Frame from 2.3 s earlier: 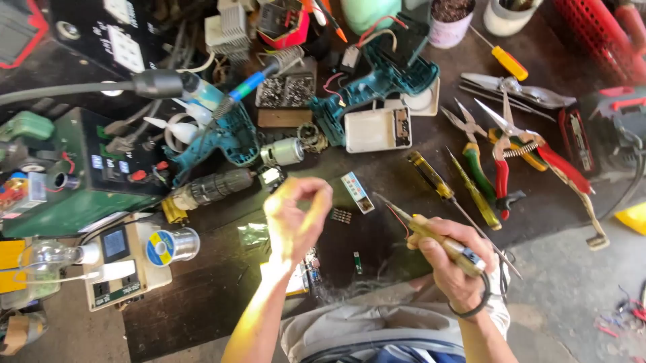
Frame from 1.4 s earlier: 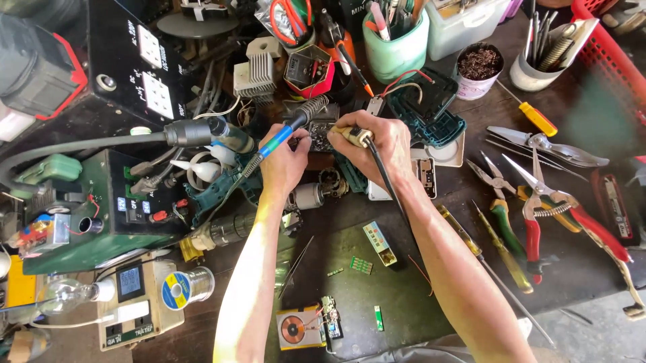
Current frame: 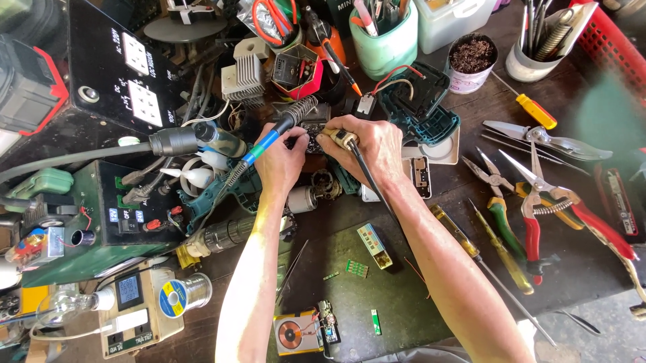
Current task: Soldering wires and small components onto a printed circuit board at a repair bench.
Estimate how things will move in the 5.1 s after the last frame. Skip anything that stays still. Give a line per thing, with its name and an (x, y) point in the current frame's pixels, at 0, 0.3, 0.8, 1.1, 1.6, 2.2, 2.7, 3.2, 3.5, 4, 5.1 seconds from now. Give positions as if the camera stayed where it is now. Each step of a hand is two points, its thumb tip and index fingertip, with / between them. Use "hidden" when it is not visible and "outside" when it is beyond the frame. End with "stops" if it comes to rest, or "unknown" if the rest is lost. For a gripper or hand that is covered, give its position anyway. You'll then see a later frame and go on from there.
yellow-handled soldering iron: (336, 135) (338, 134) (340, 133) (340, 134) (339, 134) (339, 134) (339, 135) (359, 127) (386, 167) outside outside
left hand: (304, 137)/(305, 133) (304, 137)/(304, 132) (304, 137)/(306, 133) (304, 137)/(306, 133) (305, 138)/(305, 134) (304, 138)/(306, 137) (305, 138)/(306, 137) (296, 148)/(299, 149) (295, 229)/(300, 230) (340, 361)/outside (352, 352)/(352, 357)
right hand: (321, 135)/(328, 127) (321, 136)/(328, 127) (323, 134)/(330, 126) (322, 135)/(329, 126) (323, 135)/(330, 127) (323, 135)/(330, 127) (322, 135)/(329, 127) (338, 120)/(343, 116) (354, 149)/(366, 149) outside outside

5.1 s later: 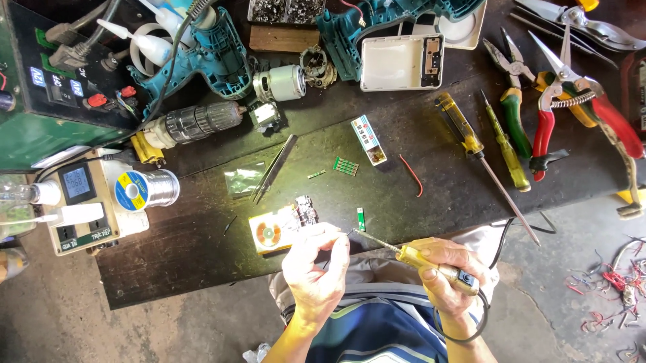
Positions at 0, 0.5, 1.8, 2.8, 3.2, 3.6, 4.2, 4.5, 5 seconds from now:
yellow-handled soldering iron: (418, 259) (418, 258) (400, 267) (405, 263) (402, 258) (403, 251) (379, 225) (385, 221) (401, 222)
short black wire: (345, 236) (346, 235) hidden hidden hidden (377, 265) (321, 243) (325, 245) (344, 246)
left hand: (341, 238)/(341, 243) (344, 240)/(343, 240) (290, 252)/(291, 242) (368, 287)/(364, 279) (370, 290)/(359, 276) (373, 272)/(374, 269) (315, 251)/(315, 245) (317, 251)/(318, 247) (338, 255)/(335, 248)
right hand: (425, 269)/(425, 257) (425, 269)/(425, 256) (386, 287)/(404, 282) (384, 274)/(408, 275) (388, 269)/(407, 274) (390, 262)/(407, 268) (355, 237)/(372, 230) (362, 231)/(378, 226) (380, 239)/(400, 234)

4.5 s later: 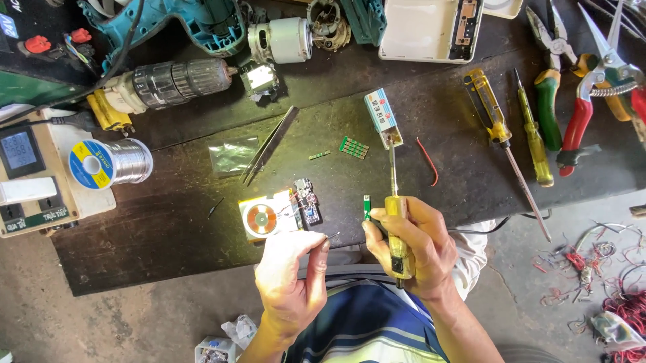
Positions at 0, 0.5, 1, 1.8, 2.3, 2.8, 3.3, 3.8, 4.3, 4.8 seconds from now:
yellow-handled soldering iron: (396, 214) (418, 218) (463, 249) (437, 248) (442, 247) (445, 246) (445, 252) (425, 252) stops
short black wire: (330, 239) (352, 242) (360, 227) (363, 222) (362, 224) (363, 224) (359, 220) stops
left hand: (320, 245)/(322, 241) (344, 251)/(342, 243) (359, 230)/(356, 231) (363, 224)/(360, 228) (364, 227)/(359, 228) (366, 227)/(364, 229) (362, 223)/(357, 223) stops
right hand: (368, 222)/(390, 220) (392, 235)/(416, 231) (457, 265)/(466, 256) (429, 256)/(439, 239) (437, 254)/(447, 238) (440, 254)/(448, 240) (443, 260)/(449, 245) (419, 258)/(427, 246) stops

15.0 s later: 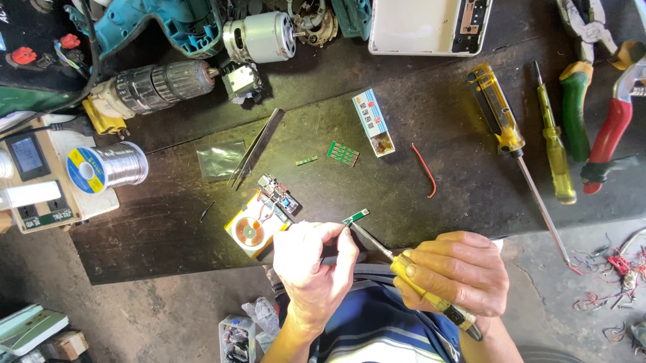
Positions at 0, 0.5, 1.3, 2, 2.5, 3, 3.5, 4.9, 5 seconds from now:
yellow-handled soldering iron: (410, 272) (411, 274) (421, 273) (422, 271) (423, 271) (400, 249) (403, 264) (406, 292) (404, 296)
narrow green circuit board: (355, 217) (355, 217) (355, 217) (355, 218) (357, 216) (361, 238) (348, 241) (369, 259) (367, 262)
short black wire: (345, 228) (345, 228) (344, 230) (344, 230) (345, 231) (346, 247) (334, 259) (368, 281) (366, 285)
left hand: (344, 229)/(344, 237) (343, 229)/(344, 237) (341, 230)/(343, 235) (342, 230)/(345, 235) (341, 231)/(345, 238) (341, 250)/(340, 240) (306, 284)/(300, 271) (371, 324)/(363, 319) (372, 323)/(367, 320)
right hand: (398, 281)/(409, 271) (400, 282)/(410, 273) (410, 291)/(420, 267) (411, 289)/(419, 265) (414, 290)/(421, 267) (396, 269)/(394, 262) (393, 290)/(388, 283) (373, 276)/(394, 303) (374, 280)/(391, 307)

